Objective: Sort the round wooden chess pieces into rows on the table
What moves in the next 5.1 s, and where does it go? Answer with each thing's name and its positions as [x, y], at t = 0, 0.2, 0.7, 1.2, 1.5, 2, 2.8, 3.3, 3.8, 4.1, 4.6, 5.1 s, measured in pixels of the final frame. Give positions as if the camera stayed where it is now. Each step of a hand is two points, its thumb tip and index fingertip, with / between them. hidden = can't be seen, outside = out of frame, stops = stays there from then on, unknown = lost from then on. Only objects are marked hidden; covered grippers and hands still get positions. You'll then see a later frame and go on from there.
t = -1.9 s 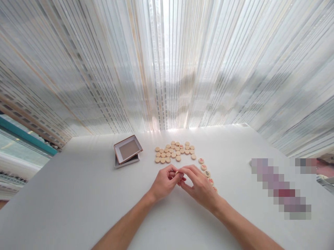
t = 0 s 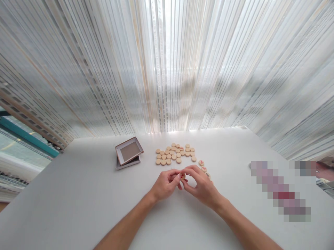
round wooden chess piece with red character: [183, 176] [183, 175] [183, 176] [183, 176] [183, 177] [183, 178] [182, 178] [184, 177] [198, 162] stops
left hand: [183, 175]/[187, 175] [184, 177]/[186, 177] [184, 176]/[186, 178] [184, 175]/[186, 177] [184, 178]/[185, 179] [183, 177]/[185, 179] [184, 179]/[184, 181] [183, 177]/[185, 179] [183, 176]/[183, 180] stops
right hand: [186, 180]/[181, 175] [186, 180]/[181, 175] [186, 181]/[181, 175] [185, 180]/[181, 176] [185, 182]/[181, 177] [185, 182]/[180, 176] [186, 184]/[179, 177] [186, 182]/[181, 177] [200, 166]/[195, 160] [200, 165]/[195, 160] [199, 165]/[196, 163] [197, 167]/[196, 166]

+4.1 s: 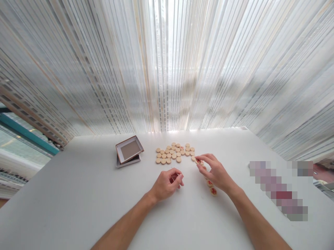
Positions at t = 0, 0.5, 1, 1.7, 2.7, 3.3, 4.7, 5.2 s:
round wooden chess piece with red character: [182, 148] [182, 148] [182, 148] [182, 148] [182, 148] [182, 148] [187, 138] [184, 193]
left hand: [183, 176]/[183, 179] [183, 176]/[183, 179] [183, 176]/[183, 180] [183, 176]/[183, 180] [183, 177]/[183, 181] [183, 176]/[183, 180] [180, 173]/[181, 177] [181, 182]/[182, 182]
right hand: [200, 164]/[195, 159] [199, 164]/[196, 162] [197, 166]/[196, 165] [197, 166]/[196, 167] [196, 164]/[197, 166] [190, 154]/[187, 154] [187, 140]/[186, 139] [185, 196]/[185, 183]

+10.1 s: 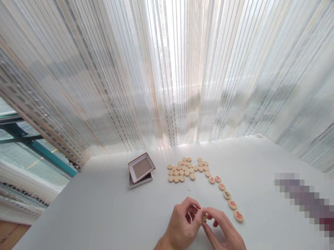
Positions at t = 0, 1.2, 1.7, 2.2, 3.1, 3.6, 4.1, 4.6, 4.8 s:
round wooden chess piece with red character: [204, 216] [204, 215] [204, 213] [201, 213] [204, 214] [227, 191] [220, 178] [217, 188] [217, 187]

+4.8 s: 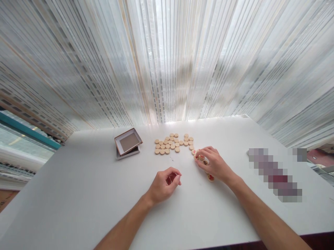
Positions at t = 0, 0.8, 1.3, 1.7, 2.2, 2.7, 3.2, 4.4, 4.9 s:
round wooden chess piece with black character: [191, 147] [191, 147] [191, 147] [191, 147] [191, 147] [191, 147] [191, 147] [184, 145] [184, 147]
left hand: [180, 176]/[181, 177] [180, 176]/[180, 177] [180, 176]/[180, 177] [180, 176]/[181, 177] [180, 176]/[180, 177] [179, 175]/[180, 176] [182, 160]/[186, 156] [186, 148]/[187, 144] [186, 149]/[188, 145]
right hand: [198, 160]/[197, 160] [197, 160]/[196, 161] [197, 159]/[196, 159] [204, 153]/[206, 155] [202, 154]/[207, 158] [206, 146]/[208, 150] [206, 139]/[206, 142] stops

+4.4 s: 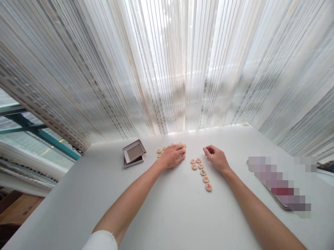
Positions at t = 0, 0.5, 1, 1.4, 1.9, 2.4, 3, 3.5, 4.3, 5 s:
round wooden chess piece with black character: [184, 155] [183, 156] [178, 169] [175, 169] [177, 171] [177, 170] [177, 170] [177, 169] [176, 171] [178, 168]
left hand: [185, 157]/[187, 154] [184, 158]/[186, 155] [180, 172]/[184, 167] [178, 169]/[180, 167] [180, 173]/[181, 171] [179, 171]/[182, 170] [178, 171]/[180, 169] [176, 169]/[177, 168] [176, 169]/[176, 170] [178, 171]/[179, 165]
right hand: [204, 149]/[205, 152] [204, 149]/[204, 153] [185, 174]/[177, 171] [178, 170]/[173, 170] [182, 174]/[175, 171] [181, 174]/[173, 169] [182, 173]/[173, 165] [182, 172]/[175, 165] [181, 174]/[174, 167] [181, 170]/[176, 166]

